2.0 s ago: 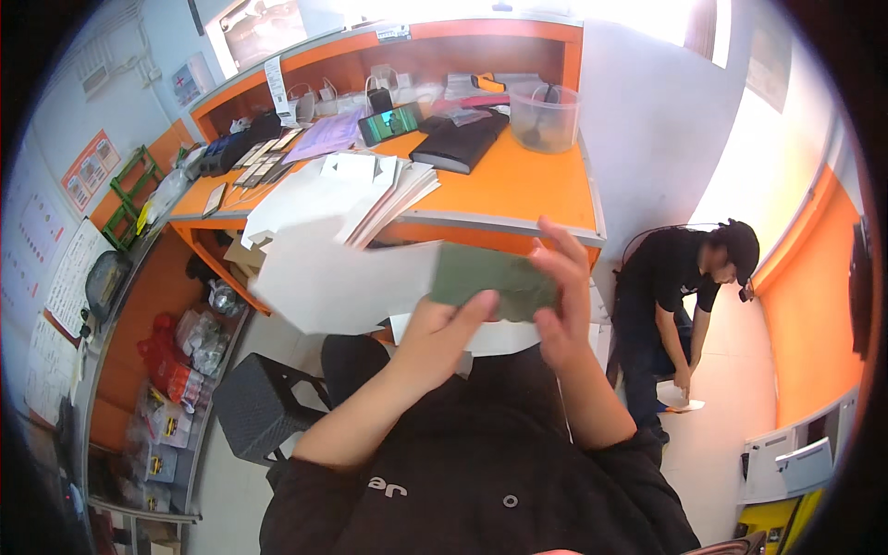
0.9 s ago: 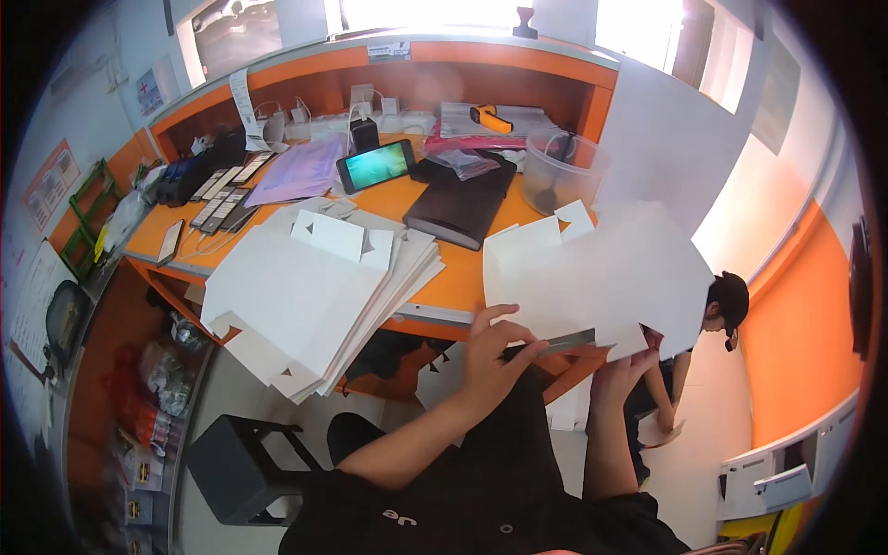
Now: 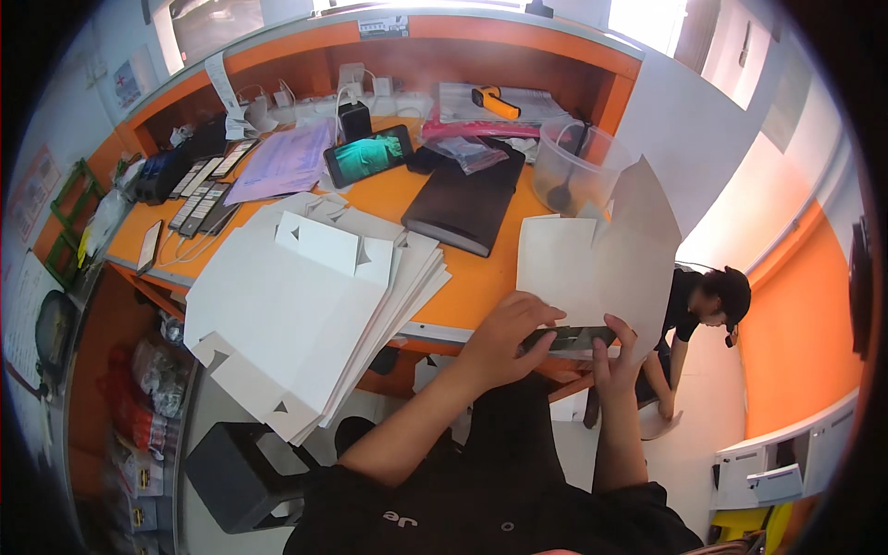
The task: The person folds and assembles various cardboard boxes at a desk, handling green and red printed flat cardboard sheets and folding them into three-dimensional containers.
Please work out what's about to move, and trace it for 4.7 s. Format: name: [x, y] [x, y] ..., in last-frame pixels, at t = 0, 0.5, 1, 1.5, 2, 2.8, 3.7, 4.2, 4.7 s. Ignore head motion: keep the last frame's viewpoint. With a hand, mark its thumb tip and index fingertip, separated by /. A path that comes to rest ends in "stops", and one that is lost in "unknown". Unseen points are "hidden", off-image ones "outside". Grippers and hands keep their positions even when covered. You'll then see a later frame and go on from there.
red and green cardboard box: [594, 277] [602, 282] [590, 280] [588, 294] [588, 262] [596, 325] [600, 362] [603, 338] [577, 327]
left hand: [551, 332]/[558, 322] [553, 326]/[563, 313] [555, 330]/[567, 318] [507, 322]/[448, 250] [531, 363]/[489, 292] [540, 408]/[572, 414] [499, 394]/[488, 340] [524, 383]/[528, 343] [517, 384]/[520, 350]
right hand: [596, 341]/[607, 319] [600, 329]/[612, 316] [587, 329]/[590, 315] [618, 370]/[617, 364] [606, 352]/[618, 320] [623, 380]/[627, 322] [554, 391]/[575, 357] [580, 390]/[607, 362] [568, 396]/[567, 375]

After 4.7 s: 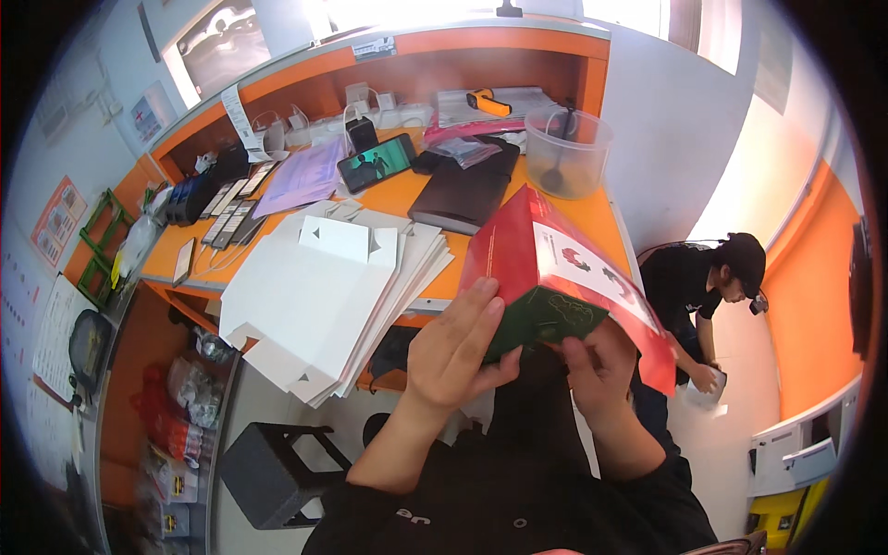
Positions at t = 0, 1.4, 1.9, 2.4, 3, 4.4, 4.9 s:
red and green cardboard box: [555, 277] [545, 276] [573, 281] [629, 321] [586, 214] [581, 208] [581, 208]
red and green cardboard box: [308, 298] [308, 298] [308, 298] [308, 298] [308, 298] [285, 291] [254, 279]
left hand: [508, 337]/[498, 296] [495, 315]/[433, 251] [513, 317]/[487, 256] [592, 401]/[571, 287] [555, 284]/[529, 214] [296, 348]/[292, 346] [240, 348]/[236, 335]
right hand: [558, 346]/[555, 326] [579, 344]/[604, 301] [654, 287]/[634, 255] [686, 305]/[668, 286] [624, 308]/[650, 260] [551, 330]/[540, 313] [510, 367]/[491, 365]

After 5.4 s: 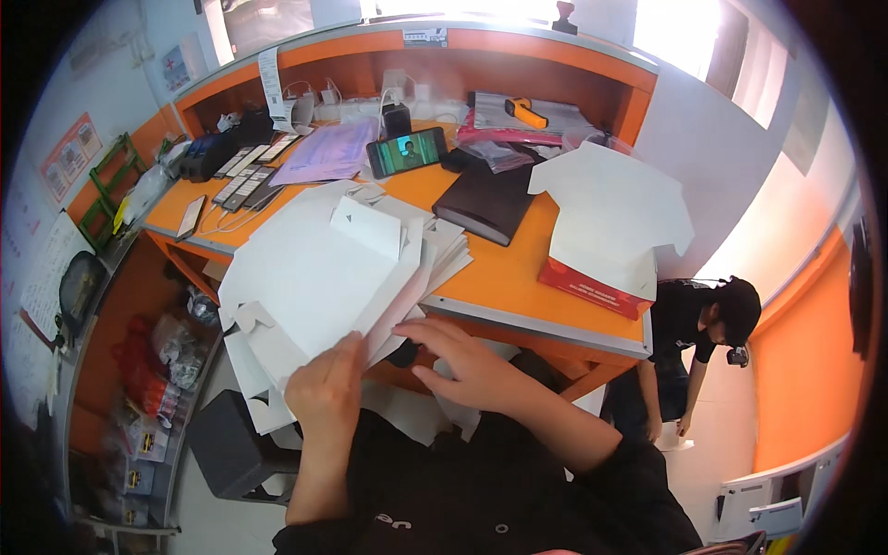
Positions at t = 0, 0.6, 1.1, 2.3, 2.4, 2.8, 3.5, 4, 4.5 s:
red and green cardboard box: [319, 277] [285, 258] [348, 265] [276, 331] [268, 331] [293, 347] [291, 374] [296, 370] [224, 328]
flat white-backed cardboard sheet: hidden hidden [277, 339] [319, 289] stops
flat white-backed cardboard sheet: [264, 395] [348, 327] [292, 399] stops
left hand: [348, 350]/[351, 336] [267, 328]/[272, 314] [390, 395]/[386, 363] [258, 393]/[230, 342] [254, 392]/[229, 339] [282, 414]/[239, 360] [320, 414]/[264, 370] [334, 415]/[280, 364] [356, 407]/[300, 351]
right hand: [417, 372]/[401, 333] [413, 349]/[398, 310] [408, 295]/[416, 244] [383, 388]/[364, 367] [390, 374]/[376, 348] [393, 393]/[372, 408] [392, 394]/[363, 406] [386, 412]/[361, 390] [382, 429]/[398, 386]

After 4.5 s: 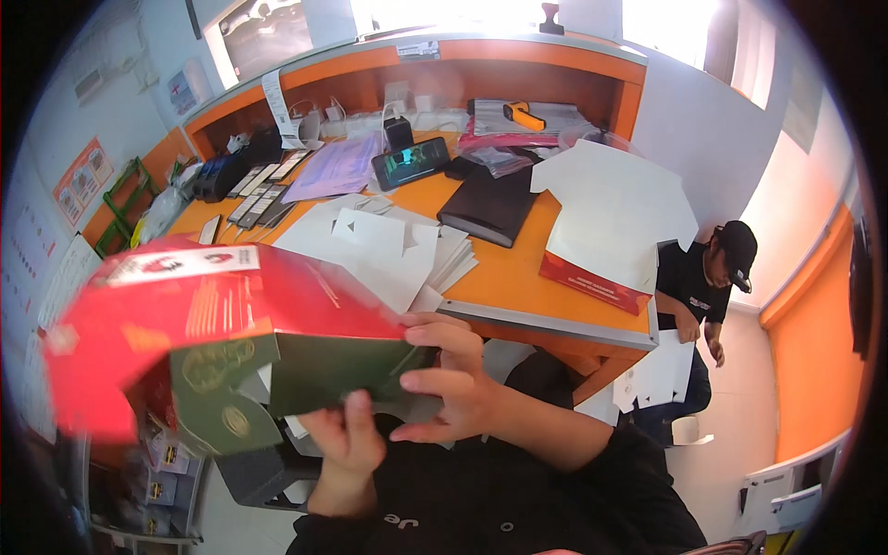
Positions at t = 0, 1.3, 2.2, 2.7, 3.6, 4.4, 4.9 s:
red and green cardboard box: [243, 333] [518, 282] [570, 301] [591, 299] [606, 394] [454, 369] [462, 348]
left hand: [366, 402]/[313, 351] [525, 390]/[563, 356] [562, 416]/[605, 388] [555, 397]/[583, 373] [480, 510]/[508, 472] [409, 488]/[366, 370] [362, 553]/[349, 396]
right hand: [390, 422]/[400, 378] [538, 365]/[543, 350] [577, 397]/[587, 380] [578, 380]/[594, 355] [701, 353]/[681, 365] [461, 492]/[469, 393] [467, 476]/[494, 383]

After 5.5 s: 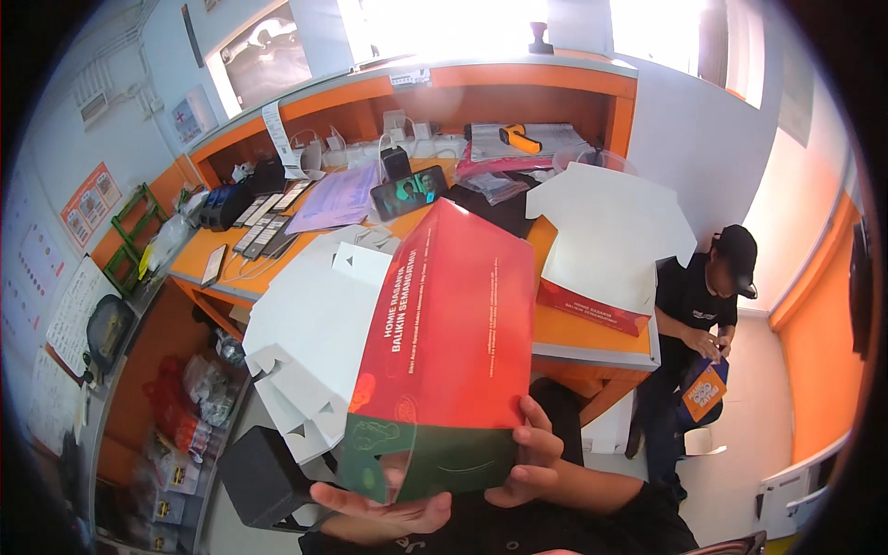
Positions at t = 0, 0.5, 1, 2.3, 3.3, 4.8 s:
red and green cardboard box: [447, 354] [330, 343] [315, 339] [300, 393] [307, 352] [358, 356]
left hand: [364, 544]/[349, 456] [312, 475]/[285, 436] [219, 458]/[227, 406] [319, 450]/[267, 425] [303, 412]/[279, 371] [388, 405]/[368, 376]
right hand: [476, 486]/[508, 476] [399, 506]/[379, 511] [391, 510]/[370, 510] [389, 444]/[362, 416] [421, 440]/[385, 399] [430, 412]/[429, 393]

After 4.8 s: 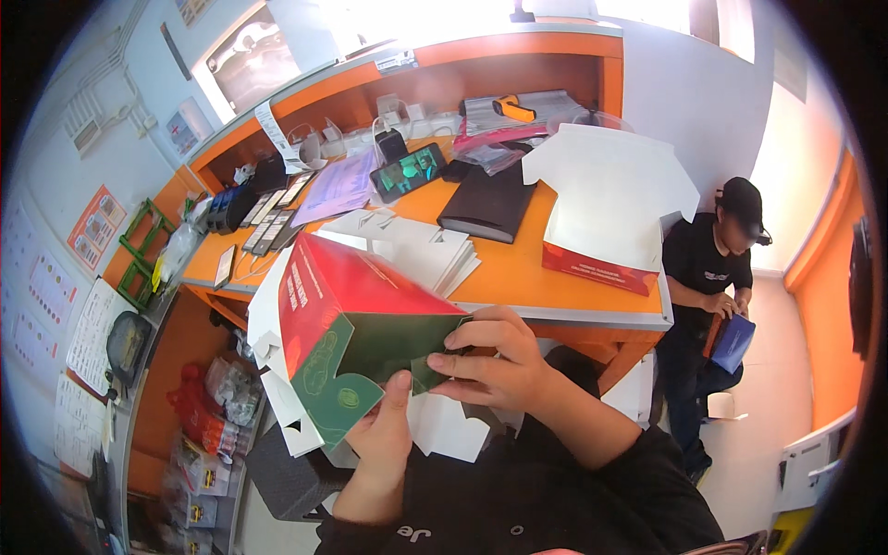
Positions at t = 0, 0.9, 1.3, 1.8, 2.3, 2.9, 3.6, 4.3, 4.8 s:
red and green cardboard box: [364, 333] [441, 375] [455, 380] [468, 382] [354, 333] [328, 339] [328, 329] [569, 318] [689, 241]
left hand: [396, 379]/[375, 351] [491, 439]/[497, 420] [509, 466]/[501, 433] [264, 383]/[239, 366] [357, 418]/[381, 374] [340, 405]/[357, 372] [367, 393]/[346, 368] [521, 376]/[508, 336] [299, 508]/[331, 439]
right hand: [440, 384]/[435, 363] [511, 431]/[471, 394] [514, 446]/[509, 413] [589, 423]/[604, 385] [424, 431]/[421, 421] [405, 394]/[410, 381] [408, 407]/[384, 390] [634, 379]/[661, 298] [718, 326]/[727, 322]

